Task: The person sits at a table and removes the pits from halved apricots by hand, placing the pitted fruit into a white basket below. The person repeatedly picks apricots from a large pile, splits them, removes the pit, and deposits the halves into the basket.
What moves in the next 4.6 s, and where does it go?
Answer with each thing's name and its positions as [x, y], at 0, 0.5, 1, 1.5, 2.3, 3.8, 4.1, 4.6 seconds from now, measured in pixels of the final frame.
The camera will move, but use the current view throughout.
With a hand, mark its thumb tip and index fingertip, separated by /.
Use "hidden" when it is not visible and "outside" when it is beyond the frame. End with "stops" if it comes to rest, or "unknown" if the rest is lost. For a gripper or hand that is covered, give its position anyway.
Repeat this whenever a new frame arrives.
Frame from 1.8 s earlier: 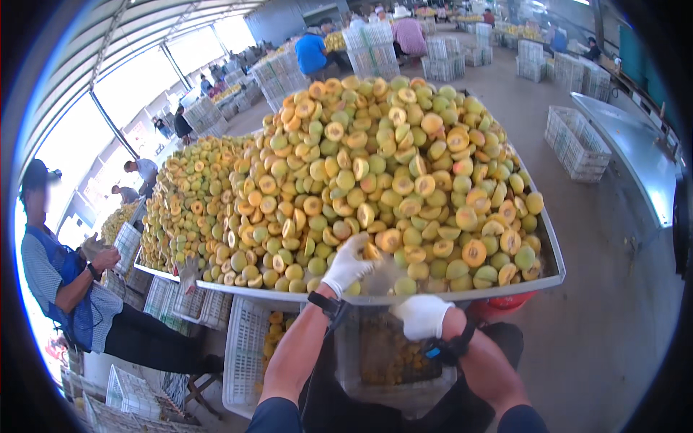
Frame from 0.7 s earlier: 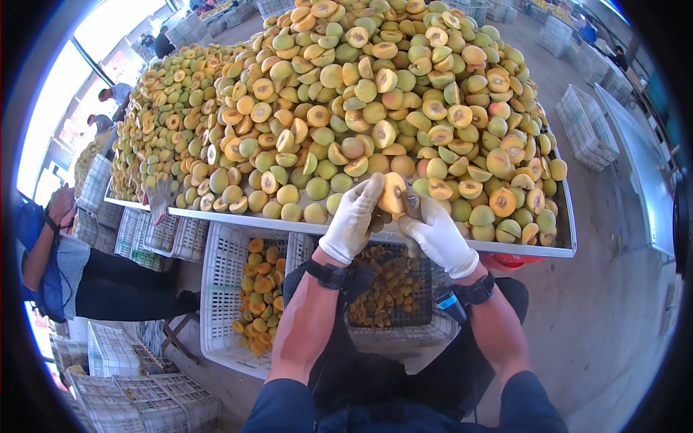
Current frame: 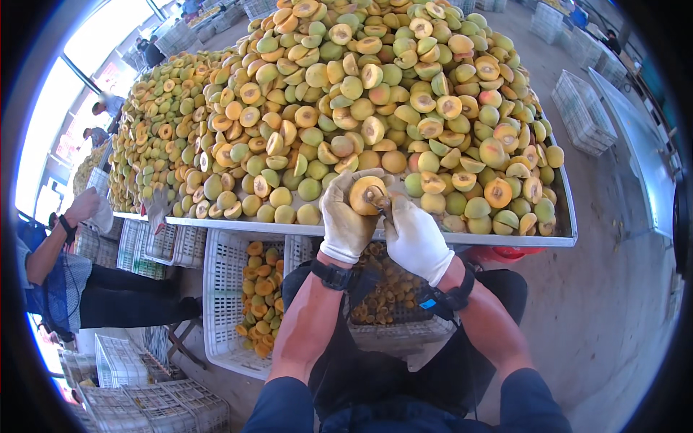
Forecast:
small metal pitting knife: [382, 202] [378, 209] [396, 215] [388, 220] hidden [387, 241] hidden hidden
yellow apricot half: [367, 195] [365, 200] [390, 201] [380, 202] hidden hidden hidden hidden
left hand: [388, 197]/[380, 174] [384, 194]/[377, 177] [383, 179]/[387, 181] [365, 174]/[369, 167] [373, 176]/[376, 165] [384, 194]/[387, 192] [399, 200]/[398, 199] [387, 183]/[388, 180]
right hand: [390, 221]/[392, 199] [384, 226]/[387, 210] [393, 231]/[392, 223] [380, 236]/[384, 224] [387, 241]/[385, 219] [384, 268]/[371, 238] [394, 262]/[392, 251] [392, 249]/[389, 241]

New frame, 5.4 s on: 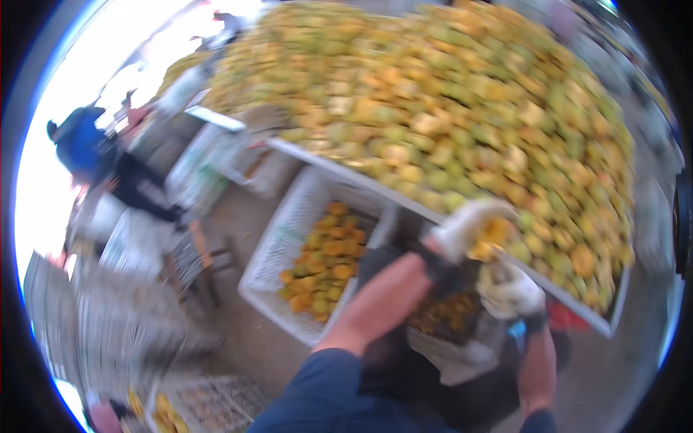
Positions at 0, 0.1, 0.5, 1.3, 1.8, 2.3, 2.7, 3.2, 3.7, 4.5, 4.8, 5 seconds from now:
small metal pitting knife: [497, 261] [491, 268] [484, 280] [490, 283] hidden hidden hidden [518, 246] [520, 234] [511, 232] [504, 242] [502, 246]
yellow apricot half: [491, 235] [479, 220] [470, 235] hidden hidden hidden hidden hidden hidden hidden hidden hidden
red-blushed apricot half: hidden [507, 230] [507, 230] [507, 230] [515, 227] [523, 223] [529, 220] [511, 212] [516, 216] [511, 220] [504, 228] [501, 229]
left hand: [508, 235]/[520, 224] [485, 196]/[504, 211] [486, 210]/[492, 225] [485, 227]/[484, 218] [510, 236]/[511, 225] [512, 236]/[509, 226] [524, 225]/[517, 222] [503, 191]/[517, 191] [502, 201]/[525, 193] [508, 201]/[523, 188] [510, 214]/[524, 207] [510, 207]/[518, 207]
right hand: [495, 294]/[493, 288] [491, 303]/[484, 295] [492, 297]/[483, 273] [497, 291]/[495, 280] [500, 295]/[499, 283] [502, 297]/[498, 280] [504, 297]/[500, 283] [519, 269]/[521, 250] [519, 250]/[526, 238] [505, 249]/[513, 239] [502, 259]/[508, 246] [502, 261]/[506, 246]

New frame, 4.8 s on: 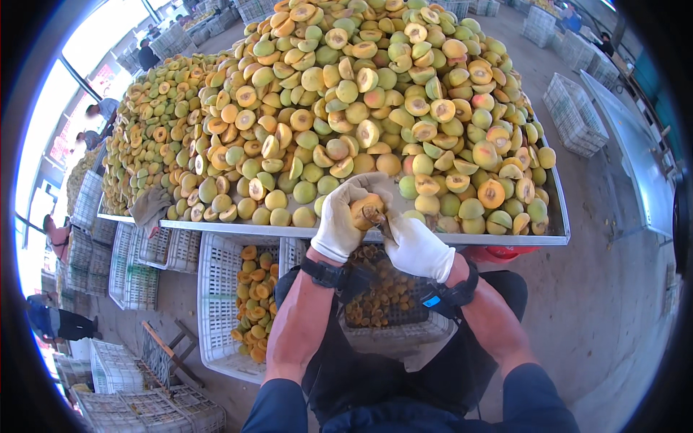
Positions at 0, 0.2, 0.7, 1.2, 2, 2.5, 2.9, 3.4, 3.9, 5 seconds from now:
small metal pitting knife: [380, 222] [381, 226] [383, 224] [381, 229] [383, 242] [395, 251] [405, 248] [412, 244] [445, 221] [445, 223]
red-blushed apricot half: [367, 211] [367, 212] [381, 203] [378, 210] [388, 223] [367, 221] [356, 224] [350, 252] hidden [232, 317]
left hand: [364, 197]/[381, 179] [364, 188]/[377, 182] [370, 187]/[375, 182] [370, 191]/[374, 184] [391, 208]/[397, 203] [361, 216]/[369, 208] [359, 230]/[366, 217] [350, 261]/[354, 246] [308, 236]/[298, 236] [399, 197]/[397, 204]
right hand: [386, 238]/[386, 223] [388, 240]/[386, 223] [378, 239]/[381, 222] [375, 244]/[375, 230] [385, 263]/[383, 256] [402, 264]/[390, 251] [418, 257]/[407, 247] [428, 253]/[420, 243] [452, 233]/[442, 215] [450, 233]/[443, 220]

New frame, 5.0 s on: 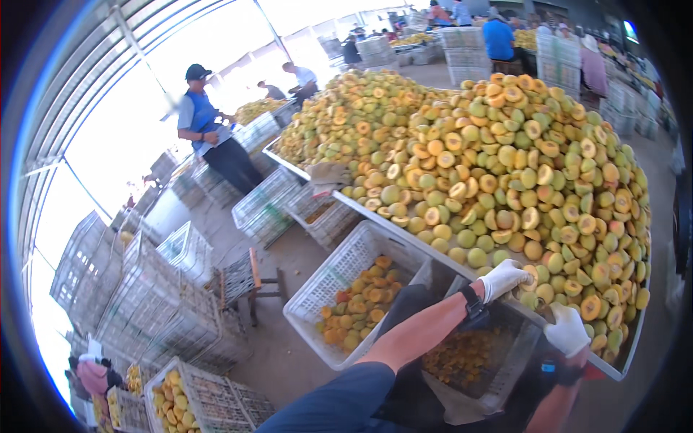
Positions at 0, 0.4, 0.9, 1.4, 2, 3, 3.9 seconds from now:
small metal pitting knife: [547, 313] [529, 283] [538, 275] [515, 275] [509, 278] [506, 289] [501, 293]
yellow apricot half: [528, 277] [503, 254] [522, 256] [506, 259] [504, 266] [510, 272] [506, 277]
left hand: [527, 275]/[522, 281] [501, 239]/[516, 246] [526, 231]/[529, 251] [515, 252]/[519, 252] [503, 250]/[516, 258] [511, 252]/[519, 249] [510, 264]/[516, 266]
right hand: [547, 322]/[546, 310] [526, 298]/[530, 281] [535, 293]/[545, 272] [509, 288]/[517, 279] [505, 290]/[516, 282] [500, 296]/[505, 283] [489, 307]/[490, 304]

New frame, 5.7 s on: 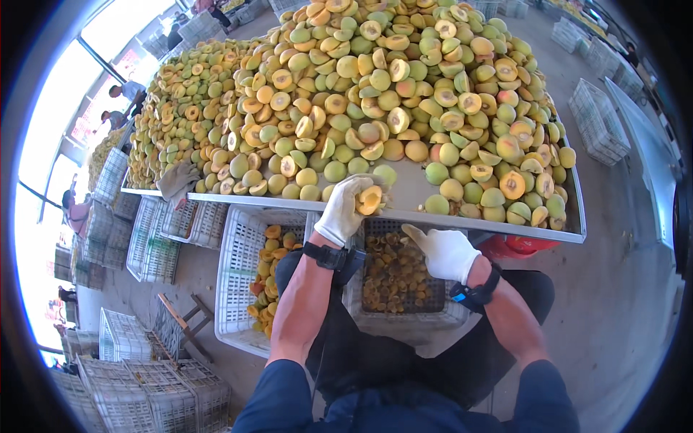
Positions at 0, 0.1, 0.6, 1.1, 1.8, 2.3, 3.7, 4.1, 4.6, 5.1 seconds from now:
small metal pitting knife: [409, 232] [413, 230] [415, 199] [416, 239] [415, 246] [414, 238] [418, 184] [413, 181] [407, 187] [407, 193]
yellow apricot half: [369, 200] [362, 194] [404, 208] [317, 232] hidden hidden hidden hidden hidden hidden
green-skinned apricot half: [354, 186] [354, 186] [354, 186] [354, 186] [359, 188] [362, 190] [406, 169] [398, 173] [395, 182] [395, 187]
left hand: [372, 188]/[379, 181] [367, 188]/[375, 181] [399, 209]/[409, 193] [310, 237]/[314, 212] [365, 177]/[345, 180] [373, 180]/[357, 181] [399, 169]/[407, 149] [398, 166]/[408, 153] [400, 169]/[409, 163] [390, 167]/[402, 168]
right hand: [432, 256]/[411, 226] [426, 249]/[412, 223] [402, 224]/[413, 204] [416, 258]/[411, 235] [424, 261]/[427, 248] [420, 248]/[424, 236] [419, 195]/[425, 184] [415, 194]/[421, 182] [412, 201]/[416, 191] [409, 206]/[414, 195]

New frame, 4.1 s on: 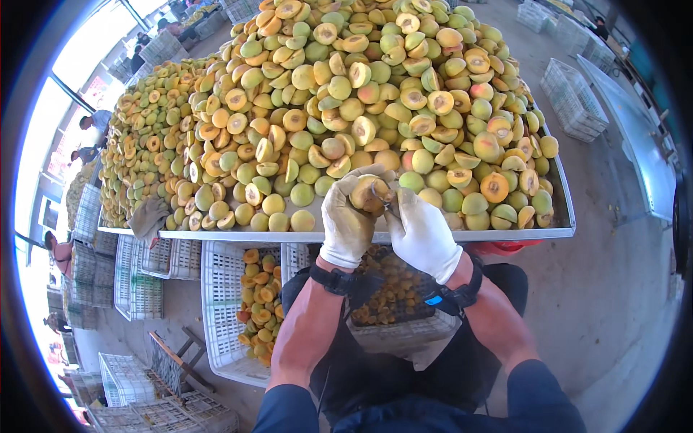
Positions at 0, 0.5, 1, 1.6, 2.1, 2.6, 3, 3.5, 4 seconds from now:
small metal pitting knife: [387, 200] [381, 206] [381, 212] [378, 225] [372, 236] [380, 233] [383, 242] [379, 238] [382, 253]
green-skinned apricot half: [368, 194] [366, 205] [367, 209] [368, 215] hidden hidden hidden [376, 218] [372, 238]
left hand: [368, 187]/[377, 170] [370, 190]/[380, 182] [359, 188]/[373, 186] [369, 189]/[375, 187] [377, 203]/[386, 195] [382, 197]/[388, 191] [389, 215]/[397, 207] [378, 199]/[387, 194] [380, 206]/[391, 207]
right hand: [390, 214]/[395, 200] [388, 221]/[391, 210] [385, 226]/[389, 214] [379, 239]/[378, 221] [369, 256]/[371, 254] [376, 254]/[380, 252] [383, 266]/[381, 258] [377, 260]/[377, 257] [392, 280]/[386, 272]

